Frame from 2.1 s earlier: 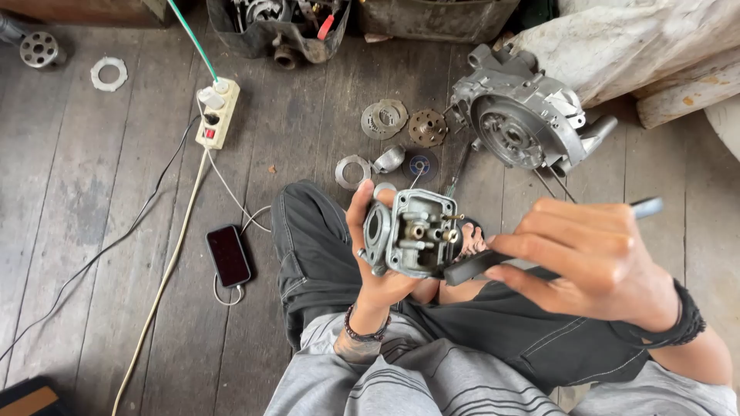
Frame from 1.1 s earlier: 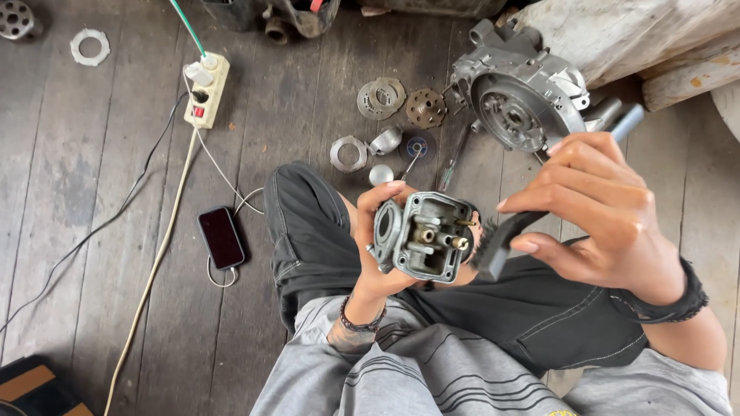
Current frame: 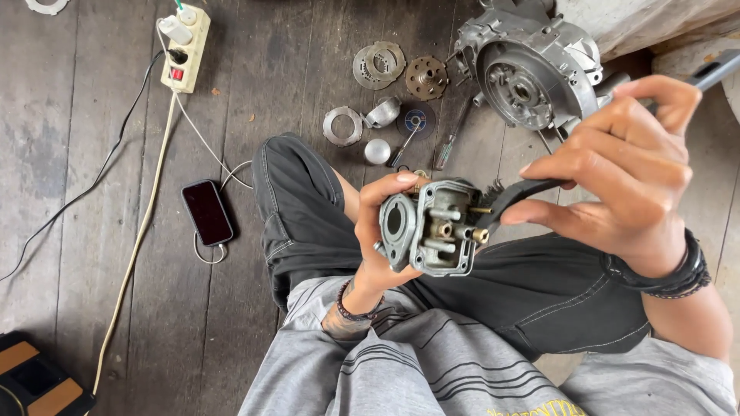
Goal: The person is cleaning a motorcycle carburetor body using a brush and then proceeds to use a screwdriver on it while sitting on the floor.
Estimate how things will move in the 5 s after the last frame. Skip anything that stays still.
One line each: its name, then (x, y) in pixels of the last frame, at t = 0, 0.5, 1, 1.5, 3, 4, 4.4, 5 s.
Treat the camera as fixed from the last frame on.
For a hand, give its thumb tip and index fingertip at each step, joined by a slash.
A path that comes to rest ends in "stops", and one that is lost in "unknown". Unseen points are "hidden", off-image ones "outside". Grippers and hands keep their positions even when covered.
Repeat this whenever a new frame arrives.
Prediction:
grey metal carburetor body: (430, 228) (430, 230) (435, 224) (431, 223) (437, 238) stops
black cleaning brush: (601, 148) (579, 179) (561, 189) (579, 155) (561, 226) (603, 196) (593, 203) (574, 199)
left hand: (448, 247)/(406, 181) (450, 248)/(407, 179) (457, 265)/(421, 164) (459, 268)/(415, 167) (463, 301)/(435, 186) (429, 315)/(463, 194) (417, 302)/(472, 191) (401, 285)/(467, 202)
right hand: (486, 204)/(529, 175) (482, 247)/(511, 212) (488, 260)/(515, 219) (501, 220)/(542, 178) (512, 212)/(532, 212) (521, 201)/(552, 194) (550, 231)/(557, 208) (529, 224)/(532, 208)

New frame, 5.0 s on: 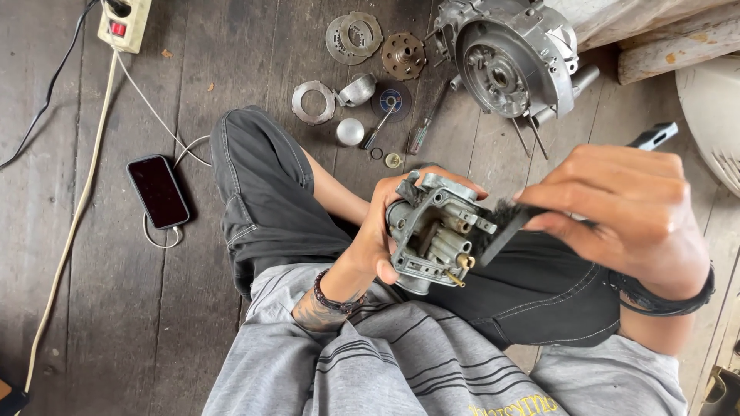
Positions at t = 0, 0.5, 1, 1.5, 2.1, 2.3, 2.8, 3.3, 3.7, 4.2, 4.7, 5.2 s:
grey metal carburetor body: (437, 233) (444, 244) (445, 240) (440, 240) (428, 240) (425, 243) (422, 236) (420, 237) (420, 234) (413, 227) stops
black cleaning brush: (573, 194) (592, 195) (606, 199) (604, 202) (540, 215) (576, 199) (555, 221) (571, 205) (574, 210) (571, 221) (555, 224) (577, 217)
left hand: (396, 280)/(465, 193) (400, 296)/(480, 210) (403, 284)/(473, 201) (411, 191)/(466, 176) (400, 194)/(443, 198) (395, 200)/(440, 199) (387, 190)/(430, 189) (388, 194)/(426, 190) (386, 193)/(423, 187) (379, 184)/(413, 180) (379, 183)/(413, 178) (382, 189)/(417, 183)
right hand: (525, 217)/(530, 201) (530, 234)/(521, 220) (498, 265)/(517, 214) (499, 236)/(530, 201) (464, 294)/(512, 240) (480, 252)/(535, 216) (462, 270)/(520, 239) (475, 231)/(547, 222) (476, 228)/(548, 226) (463, 233)/(534, 235) (464, 248)/(521, 237) (481, 224)/(543, 229)

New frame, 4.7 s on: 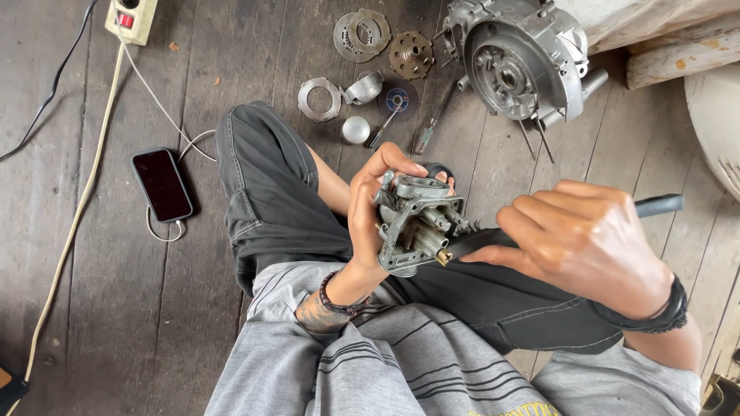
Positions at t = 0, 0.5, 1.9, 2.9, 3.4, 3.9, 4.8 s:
black cleaning brush: (561, 226) (584, 220) (583, 218) (583, 206) (565, 223) (583, 212) (566, 207)
left hand: (385, 181)/(420, 176) (388, 187)/(424, 181) (386, 187)/(420, 185) (380, 184)/(417, 183) (382, 181)/(419, 178) (385, 176)/(417, 175) (375, 195)/(403, 181)
right hand: (468, 248)/(526, 239) (486, 225)/(549, 231) (489, 228)/(554, 230) (504, 209)/(530, 203) (490, 236)/(510, 225) (504, 208)/(526, 208) (507, 207)/(503, 197)

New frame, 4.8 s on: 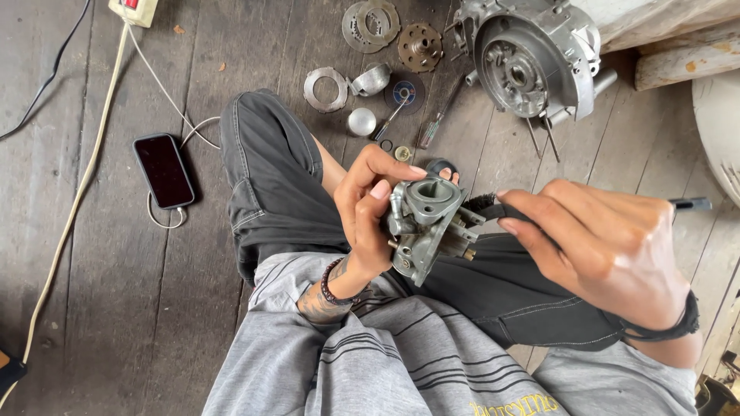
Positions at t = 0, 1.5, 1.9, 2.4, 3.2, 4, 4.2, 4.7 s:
grey metal carburetor body: (431, 226) (417, 234) (417, 227) (417, 222) (422, 235) (421, 231) (407, 215) (452, 218)
black cleaning brush: (578, 209) (567, 219) (560, 231) (577, 207) (607, 193) (555, 212) (578, 201) (613, 214)
left hand: (384, 192)/(413, 178) (379, 193)/(400, 185) (381, 187)/(405, 177) (384, 173)/(416, 172) (398, 182)/(429, 188) (386, 184)/(415, 183) (379, 165)/(405, 168) (411, 195)/(427, 174)
right hand: (518, 208)/(514, 198) (512, 217)/(513, 203) (504, 238)/(507, 222) (520, 209)/(519, 189) (566, 190)/(576, 172) (536, 206)/(540, 193) (554, 197)/(555, 188) (539, 254)/(550, 175)

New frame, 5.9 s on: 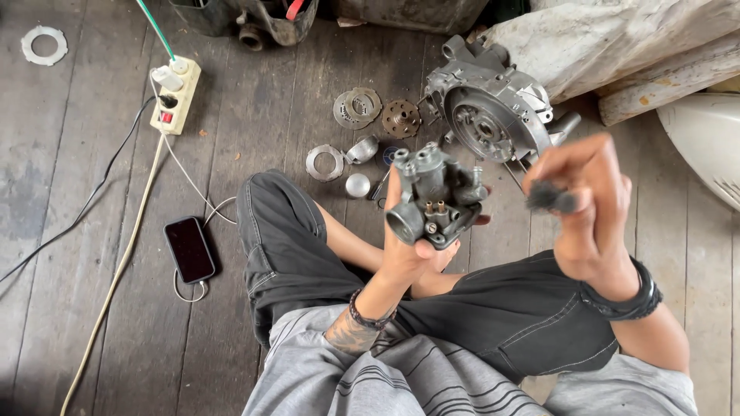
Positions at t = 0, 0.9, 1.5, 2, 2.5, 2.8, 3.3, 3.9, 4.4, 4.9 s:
grey metal carburetor body: (435, 195) (422, 215) (433, 223) (413, 219) (423, 224) (427, 227) (412, 230) (436, 242) (442, 243) (433, 234)
black cleaning brush: (561, 199) (517, 227) (523, 229) (517, 224) (548, 222) (536, 230) (542, 207) (568, 184) (564, 186) (524, 206)
left hand: (426, 262)/(427, 159) (463, 267)/(404, 159) (470, 281)/(417, 177) (460, 262)/(398, 169) (472, 268)/(404, 173) (471, 272)/(414, 175) (459, 275)/(394, 181) (473, 274)/(425, 197) (477, 275)/(431, 197) (472, 287)/(421, 182)
right hand: (581, 191)/(551, 168) (469, 230)/(494, 224) (480, 235)/(506, 229) (469, 227)/(498, 225) (491, 226)/(522, 224) (487, 235)/(513, 233) (502, 219)/(519, 208) (490, 204)/(512, 217) (518, 195)/(531, 212) (469, 247)/(495, 222)

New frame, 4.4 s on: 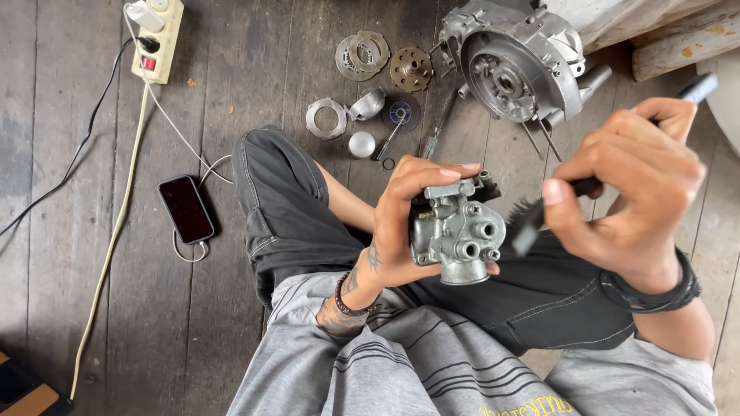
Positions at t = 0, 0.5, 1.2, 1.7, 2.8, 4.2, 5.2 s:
grey metal carburetor body: (458, 228) (448, 218) (430, 208) (431, 201) (420, 231) (424, 218) (421, 219)
black cleaning brush: (607, 168) (557, 190) (562, 175) (574, 163) (558, 170) (611, 171) (484, 263)
left hand: (494, 263)/(450, 176) (488, 277)/(439, 158) (468, 274)/(420, 146) (459, 278)/(424, 141) (450, 306)/(428, 175) (447, 301)/(438, 162) (413, 275)/(431, 183)
right hand: (550, 176)/(563, 195) (489, 234)/(519, 205) (478, 219)/(518, 193) (481, 207)/(526, 190) (484, 226)/(512, 191) (599, 176)/(584, 160) (484, 268)/(506, 248)

